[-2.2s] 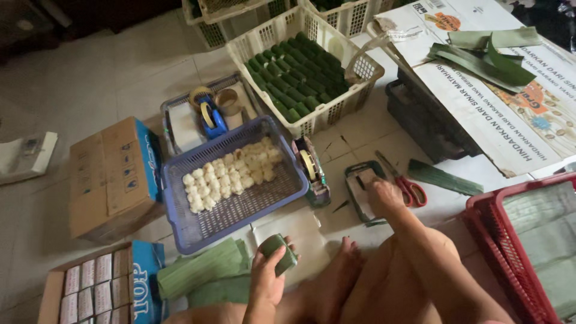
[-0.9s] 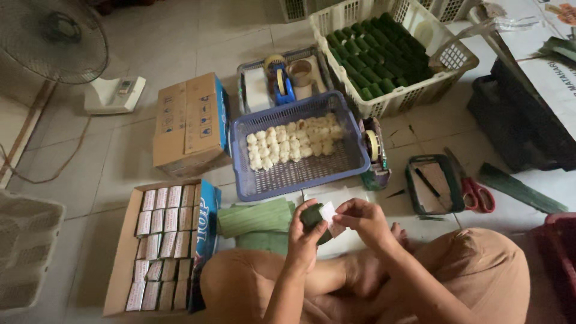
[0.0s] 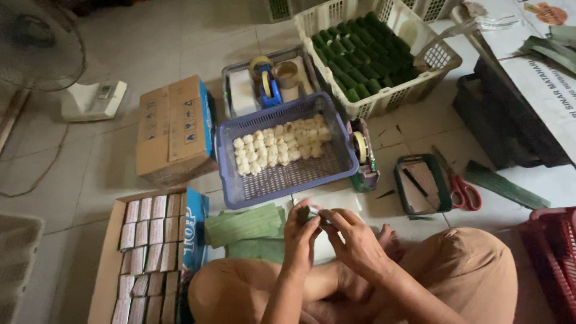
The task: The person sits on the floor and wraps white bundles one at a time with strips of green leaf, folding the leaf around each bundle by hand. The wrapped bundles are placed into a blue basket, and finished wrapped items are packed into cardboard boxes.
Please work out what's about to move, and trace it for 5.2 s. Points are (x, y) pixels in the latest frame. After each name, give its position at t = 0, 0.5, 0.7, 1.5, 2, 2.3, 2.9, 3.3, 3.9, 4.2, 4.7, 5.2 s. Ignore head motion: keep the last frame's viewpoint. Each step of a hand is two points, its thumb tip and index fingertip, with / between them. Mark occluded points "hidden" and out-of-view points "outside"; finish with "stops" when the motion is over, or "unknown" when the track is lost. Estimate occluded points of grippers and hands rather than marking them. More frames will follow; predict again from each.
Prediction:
green leaf-wrapped packet: (311, 216) (344, 233) (346, 230) (332, 248) (326, 260) (317, 278) (86, 289) (91, 285) hidden hidden hidden hidden
left hand: (316, 219)/(309, 201) (334, 228)/(332, 225) (336, 231)/(333, 227) (331, 262)/(328, 260) (325, 274)/(318, 269) (321, 292)/(315, 283) (91, 280)/(66, 288) (98, 268)/(75, 267) (298, 239)/(298, 238) (357, 252)/(360, 246) (344, 252)/(344, 256) (315, 236)/(314, 233)
right hand: (328, 232)/(321, 211) (376, 180)/(375, 180) (372, 185)/(370, 186) (375, 218)/(376, 217) (334, 263)/(350, 253) (337, 270)/(326, 257) (281, 259)/(278, 228) (315, 251)/(315, 230) (373, 222)/(375, 216) (373, 227)/(377, 220) (363, 231)/(365, 224) (341, 248)/(340, 248)

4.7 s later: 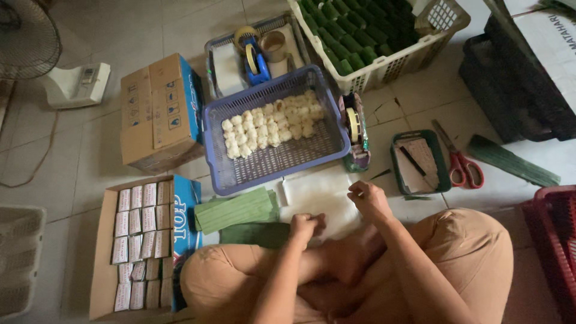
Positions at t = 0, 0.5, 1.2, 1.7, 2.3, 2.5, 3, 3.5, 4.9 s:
thin translucent plastic sheet: (320, 212) (309, 213) (298, 112) (287, 107) (312, 152) (313, 178) (298, 200) (275, 207) (307, 204)
small white food bundle: hidden hidden (304, 110) (298, 110) (320, 152) (316, 179) (290, 217) (268, 217) (307, 206)
left hand: (328, 214)/(328, 218) (297, 199)/(297, 197) (306, 116)/(307, 115) (306, 121)/(307, 116) (315, 150)/(314, 145) (308, 184)/(310, 177) (275, 207)/(281, 188) (286, 218)/(279, 202) (195, 213)/(187, 208)
right hand: (346, 191)/(348, 185) (324, 210)/(325, 211) (321, 202)/(323, 199) (317, 208)/(317, 201) (333, 175)/(345, 154) (318, 190)/(326, 170) (300, 224)/(291, 216) (286, 232)/(290, 207) (311, 211)/(311, 200)

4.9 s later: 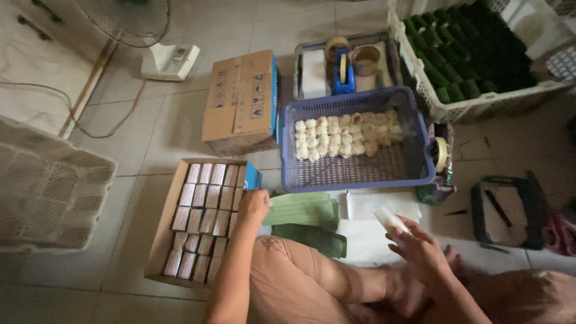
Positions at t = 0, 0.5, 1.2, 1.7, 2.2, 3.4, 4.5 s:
small white food bundle: (392, 224) (380, 237) hidden hidden hidden hidden hidden
green leaf wrapper: (300, 210) (353, 218) (371, 216) (385, 205) (372, 223) (381, 201) (371, 209)
clear plastic outer wrapper: hidden hidden hidden hidden (380, 198) (363, 195) (380, 211)
left hand: (275, 202)/(268, 196) (346, 213)/(343, 217) (378, 207)/(378, 204) (388, 228)/(382, 200) (376, 219)/(370, 212) (346, 190)/(346, 187) (390, 218)/(383, 205)
right hand: (399, 230)/(395, 219) (384, 242)/(378, 227) (400, 255)/(398, 238) (395, 233)/(404, 210) (384, 227)/(392, 216) (381, 196)/(394, 190) (399, 222)/(398, 213)

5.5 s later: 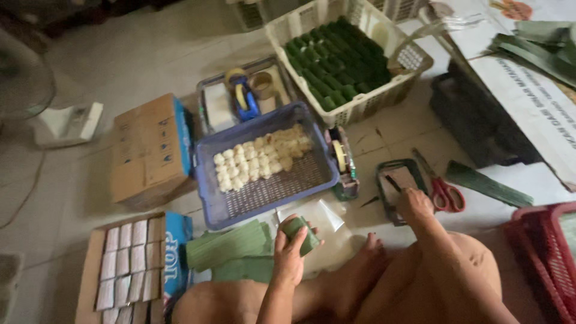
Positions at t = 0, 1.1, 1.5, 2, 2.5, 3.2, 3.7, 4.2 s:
green leaf wrapper: (300, 235) (292, 256) (298, 241) (287, 243) (262, 247) (299, 243) (300, 230) (279, 239)
clear plastic outer wrapper: (300, 235) (293, 255) (299, 240) (288, 242) (264, 246) (300, 242) (302, 229) (282, 237)
small printed paper label: hidden (405, 189) (396, 182) (304, 231) (269, 239) hidden hidden hidden
left hand: (305, 230)/(297, 216) (295, 250)/(290, 234) (306, 236)/(295, 220) (295, 240)/(287, 222) (275, 241)/(267, 228) (287, 236)/(288, 234) (294, 229)/(289, 226) (283, 248)/(278, 247)
right hand: (397, 200)/(400, 198) (399, 195)/(402, 193) (401, 186)/(396, 183) (312, 228)/(313, 220) (278, 267)/(279, 235) (344, 177)/(344, 179) (339, 190)/(342, 188) (337, 201)/(341, 203)

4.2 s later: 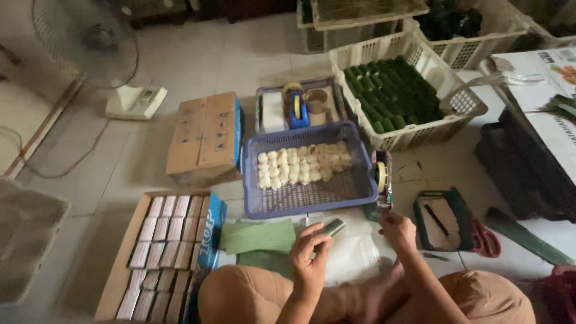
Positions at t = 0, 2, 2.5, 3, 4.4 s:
green leaf wrapper: (330, 229) (176, 282) (181, 285) hidden hidden
thin translucent plastic sheet: hidden (338, 261) (338, 261) (331, 255) (322, 224)
left hand: (330, 239)/(327, 237) (188, 273)/(180, 271) (315, 259)/(310, 256) (354, 252)/(352, 253) (304, 215)/(301, 215)
right hand: (378, 214)/(380, 217) (564, 255)/outside (367, 256)/(367, 257) (366, 242)/(365, 238) (344, 247)/(350, 255)

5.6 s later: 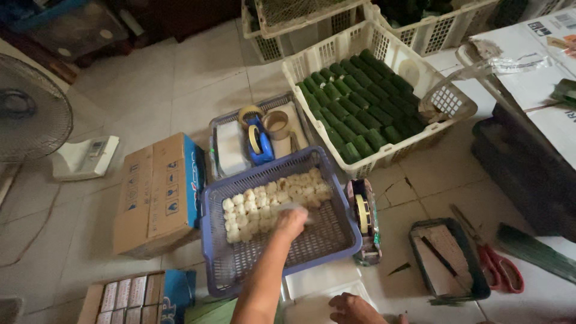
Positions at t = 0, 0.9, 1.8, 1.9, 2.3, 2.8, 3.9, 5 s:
thin translucent plastic sheet: (292, 213) (347, 292) outside outside outside (327, 317) outside hidden
small white food bundle: (295, 214) (328, 305) outside outside outside (325, 323) outside hidden
green leaf wrapper: (212, 314) (212, 314) (212, 314) (212, 314) (212, 314) (212, 314) outside outside
left hand: (301, 219)/(304, 216) (321, 299)/(321, 279) outside outside outside (316, 322)/(312, 303) outside outside
right hand: (328, 320)/(326, 309) (327, 319)/(334, 290) outside outside outside outside/(333, 310) outside outside

